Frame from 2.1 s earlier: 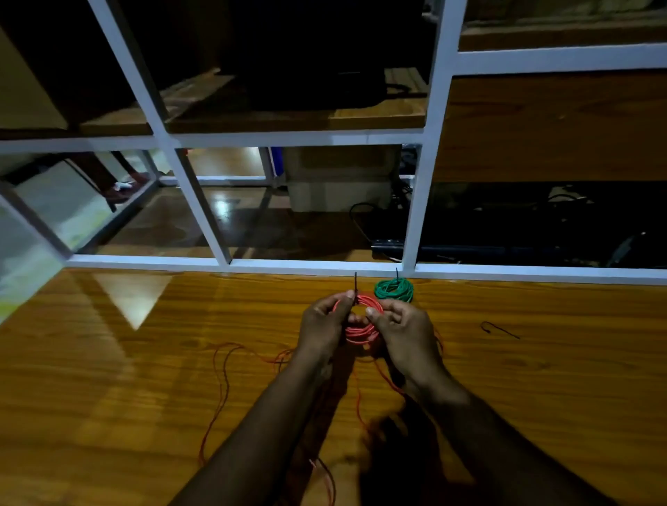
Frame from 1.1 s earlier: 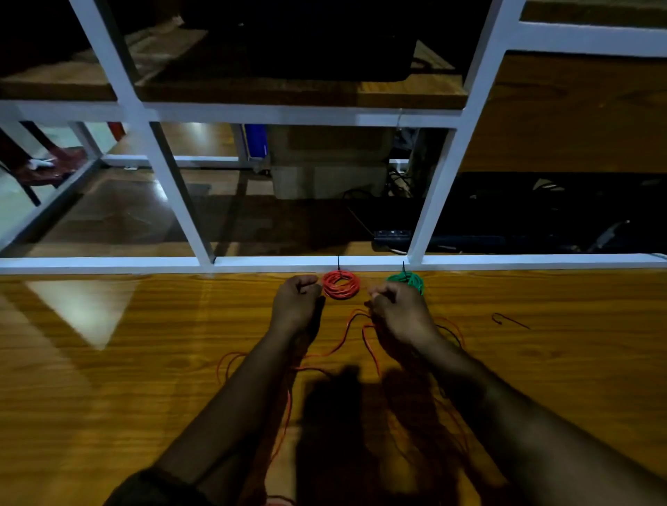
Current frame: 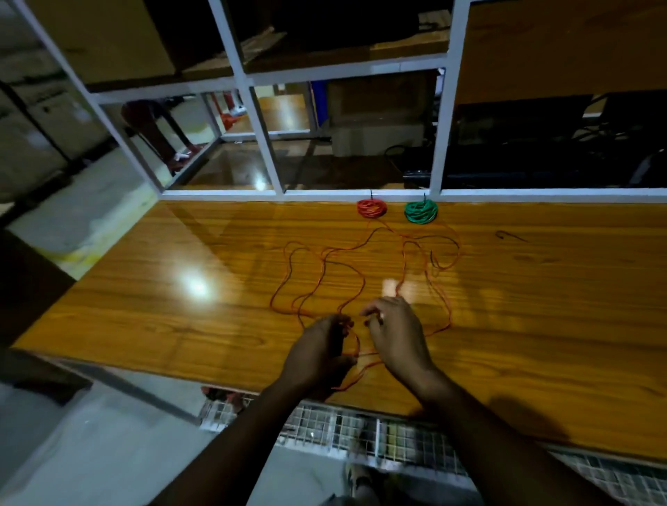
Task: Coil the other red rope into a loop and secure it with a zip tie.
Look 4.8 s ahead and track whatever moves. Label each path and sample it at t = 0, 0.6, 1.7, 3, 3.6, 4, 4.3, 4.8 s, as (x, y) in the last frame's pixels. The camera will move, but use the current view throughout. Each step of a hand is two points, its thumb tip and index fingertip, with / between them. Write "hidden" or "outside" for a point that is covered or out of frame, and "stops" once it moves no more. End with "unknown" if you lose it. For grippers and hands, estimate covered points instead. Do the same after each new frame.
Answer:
long red rope: (354, 287) (354, 287) (368, 280) (343, 267) (332, 255) (323, 261) (344, 225) (307, 219)
left hand: (357, 362)/(349, 318) (308, 278)/(308, 268) (310, 299)/(298, 317) (245, 233)/(245, 250) (255, 211)/(258, 213) (274, 174)/(290, 186) (314, 194)/(328, 214) (294, 171)/(306, 173)
right hand: (374, 316)/(360, 313) (379, 280)/(370, 285) (360, 313)/(376, 304) (373, 222)/(363, 222) (297, 218)/(286, 236) (284, 248)/(281, 265) (339, 183)/(338, 185) (323, 238)/(321, 262)

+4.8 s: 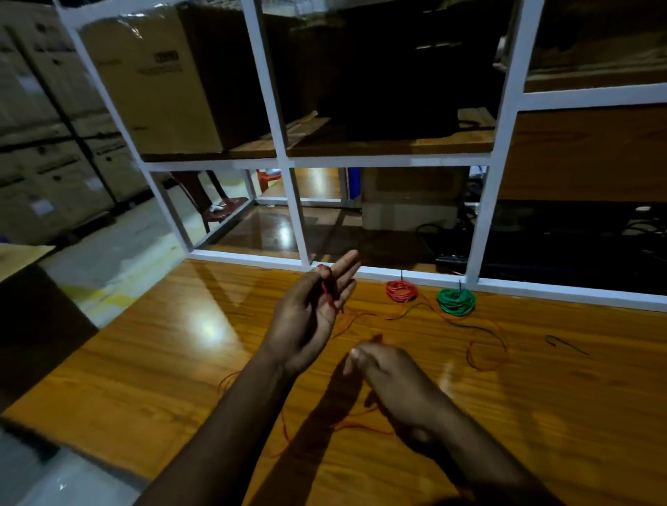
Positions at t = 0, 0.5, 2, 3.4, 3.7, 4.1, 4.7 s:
long red rope: (331, 297) (340, 307) (327, 298) (301, 317) (333, 309) (279, 259) (324, 308)
left hand: (328, 270)/(342, 276) (330, 299)/(336, 327) (325, 291)/(331, 314) (286, 252)/(316, 263) (328, 293)/(319, 321) (270, 233)/(289, 224) (312, 282)/(304, 296)
right hand: (352, 346)/(347, 373) (357, 282)/(362, 294) (334, 280)/(326, 299) (296, 335)/(294, 358) (350, 281)/(344, 297) (306, 336)/(308, 362) (341, 295)/(346, 321)

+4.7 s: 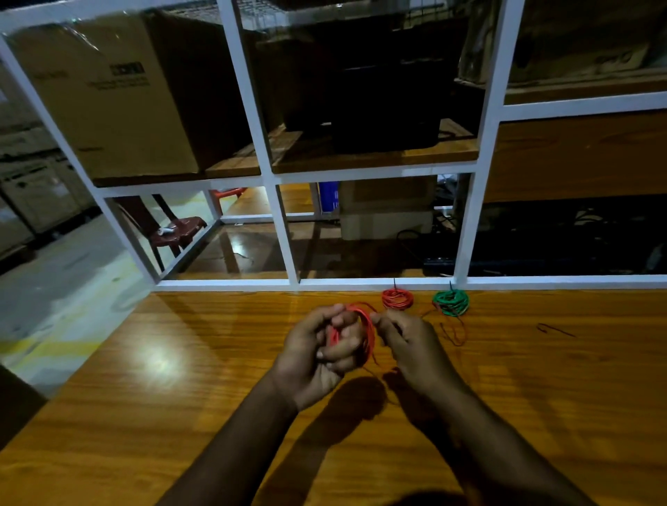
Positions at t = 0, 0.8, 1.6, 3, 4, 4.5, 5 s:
long red rope: (360, 332) (341, 316) (328, 315) (307, 298) (327, 322) (331, 318) (338, 295)
left hand: (348, 306)/(343, 322) (360, 324)/(350, 332) (359, 343)/(345, 327) (322, 290)/(316, 307) (313, 277)/(314, 294) (326, 286)/(318, 302) (281, 269)/(280, 282)
right hand: (372, 315)/(377, 340) (366, 353)/(353, 338) (360, 330)/(361, 335) (376, 321)/(365, 330) (354, 327)/(338, 324) (338, 332)/(334, 327) (399, 333)/(385, 318)

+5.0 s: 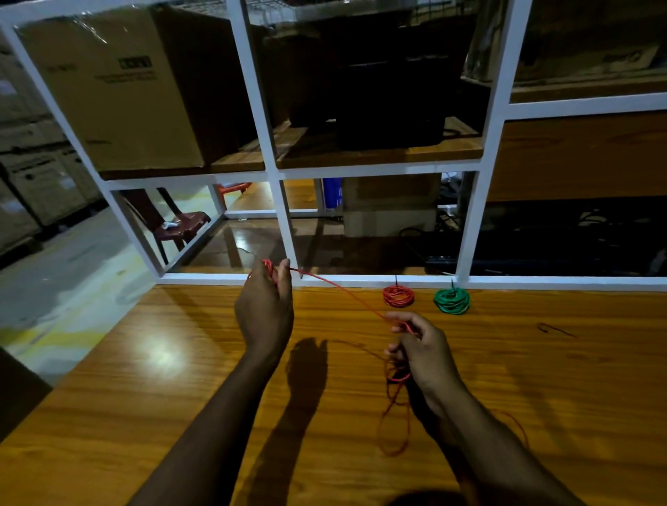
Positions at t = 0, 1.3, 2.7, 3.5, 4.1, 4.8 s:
long red rope: (339, 290) (328, 296) (293, 288) (343, 322) (374, 332) (344, 315)
left hand: (283, 263)/(282, 276) (317, 272)/(328, 293) (275, 265)/(291, 255) (364, 322)/(349, 339) (373, 304)/(360, 337) (336, 287)/(333, 320)
right hand: (399, 328)/(385, 314) (358, 340)/(363, 318) (390, 319)/(387, 344) (391, 306)/(390, 306) (380, 322)/(370, 324) (365, 334)/(366, 349)

